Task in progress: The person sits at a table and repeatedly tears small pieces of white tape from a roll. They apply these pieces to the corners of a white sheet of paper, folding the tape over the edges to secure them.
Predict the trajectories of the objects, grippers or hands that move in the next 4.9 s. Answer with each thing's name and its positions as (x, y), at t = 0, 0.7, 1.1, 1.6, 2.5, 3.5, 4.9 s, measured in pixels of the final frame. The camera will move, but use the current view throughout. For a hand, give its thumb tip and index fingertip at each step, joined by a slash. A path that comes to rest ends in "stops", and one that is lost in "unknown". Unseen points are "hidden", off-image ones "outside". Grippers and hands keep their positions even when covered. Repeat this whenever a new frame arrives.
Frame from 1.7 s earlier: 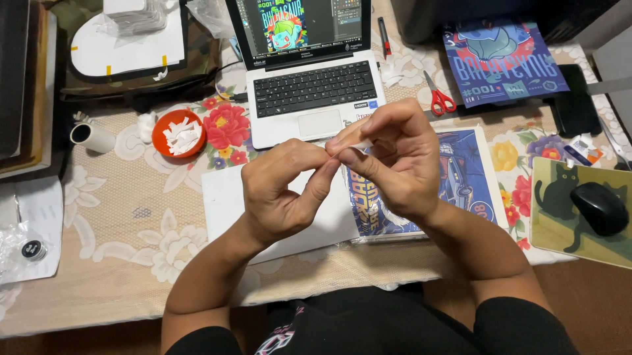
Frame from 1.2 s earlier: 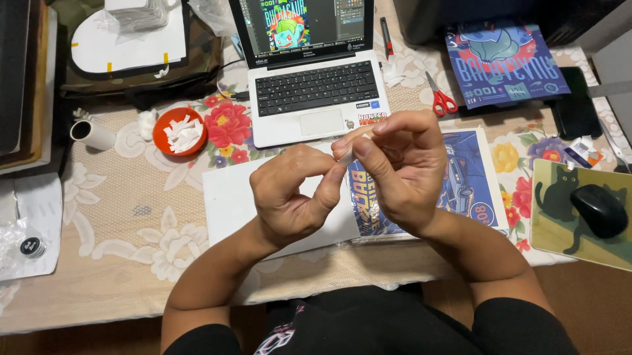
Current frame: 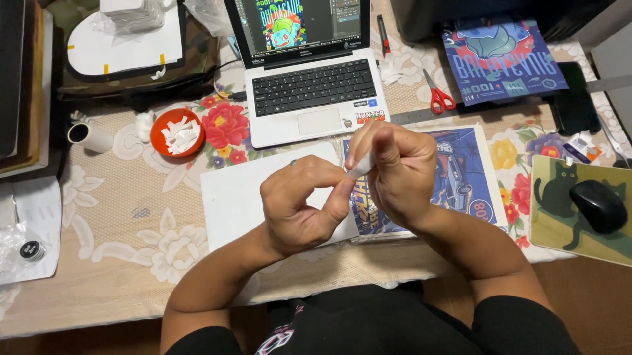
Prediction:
small piece of white tape: (359, 168) (356, 169) (357, 160) (358, 174) (349, 164) (339, 162) (343, 160)
left hand: (352, 179)/(354, 186) (352, 179)/(354, 186) (346, 177)/(348, 184) (356, 181)/(356, 188) (343, 175)/(345, 184) (344, 169)/(340, 169) (333, 163)/(331, 168)
right hand: (383, 126)/(361, 173) (362, 133)/(364, 170) (386, 121)/(348, 144) (364, 136)/(364, 169) (362, 134)/(361, 163) (345, 155)/(352, 159) (353, 163)/(357, 132)

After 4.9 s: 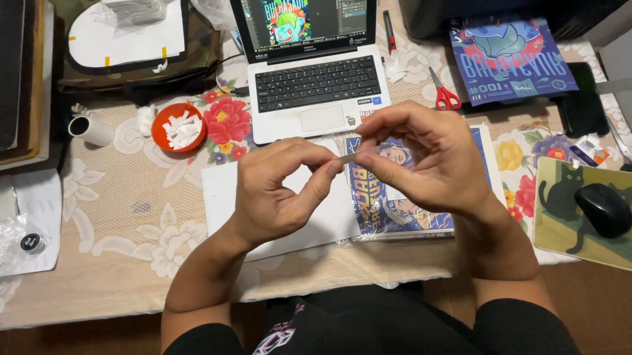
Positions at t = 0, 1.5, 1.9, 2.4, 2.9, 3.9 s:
small piece of white tape: (348, 159) (342, 138) (347, 152) (359, 155) (350, 165) (336, 207)
left hand: (338, 162)/(336, 167) (347, 161)/(349, 158) (344, 171)/(342, 176) (358, 173)/(353, 178) (350, 173)/(342, 183) (326, 215)/(327, 220)
right hand: (358, 162)/(363, 131) (350, 152)/(352, 149) (344, 164)/(348, 161) (478, 99)/(445, 115) (354, 153)/(355, 157) (346, 191)/(346, 201)

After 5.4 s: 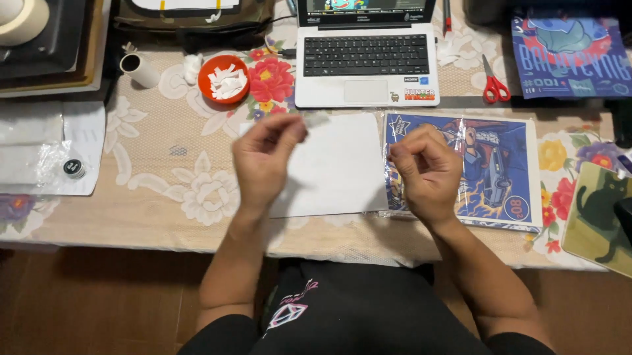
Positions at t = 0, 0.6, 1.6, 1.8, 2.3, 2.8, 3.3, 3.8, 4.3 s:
white sheet of paper: (314, 165) (314, 165) (308, 170) (310, 173) (316, 168) (290, 108) (338, 71) (266, 94) (253, 113)
small piece of white tape: hidden hidden (250, 150) (251, 151) (256, 141) (296, 21) (348, 47) (395, 70) (353, 135)
left hand: (305, 123)/(301, 114) (202, 86)/(209, 85) (229, 142)/(222, 138) (230, 142)/(225, 137) (247, 151)/(233, 120) (119, 137)/(219, 98) (321, 262)/(306, 154) (331, 215)/(302, 148) (332, 168)/(313, 136)
right hand: (393, 143)/(391, 162) (366, 147)/(373, 139) (346, 149)/(350, 116) (348, 150)/(352, 120) (331, 147)/(333, 111) (375, 96)/(379, 87) (404, 105)/(411, 95) (408, 129)/(413, 112) (359, 181)/(371, 154)

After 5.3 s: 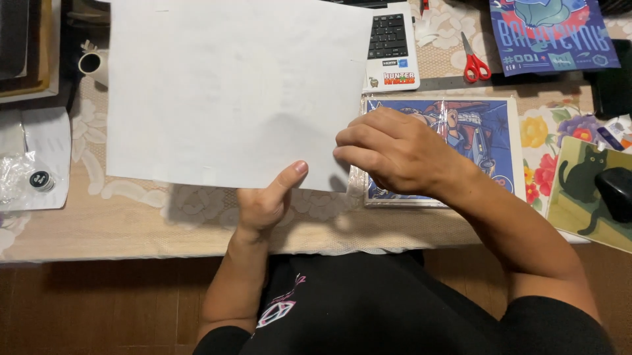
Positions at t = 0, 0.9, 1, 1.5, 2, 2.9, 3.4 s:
white sheet of paper: (235, 91) (246, 98) (245, 99) (229, 96) (232, 97) (301, 113) (284, 113)
left hand: (298, 167)/(290, 140) (290, 178)/(290, 190) (289, 178)/(289, 190) (283, 183)/(284, 192) (279, 186)/(281, 192) (298, 187)/(287, 128) (274, 184)/(266, 128)
right hand: (355, 154)/(336, 152) (365, 170)/(359, 168) (361, 171)/(360, 168) (365, 171)/(362, 174) (369, 165)/(366, 171) (368, 191)/(364, 198) (368, 170)/(368, 184)

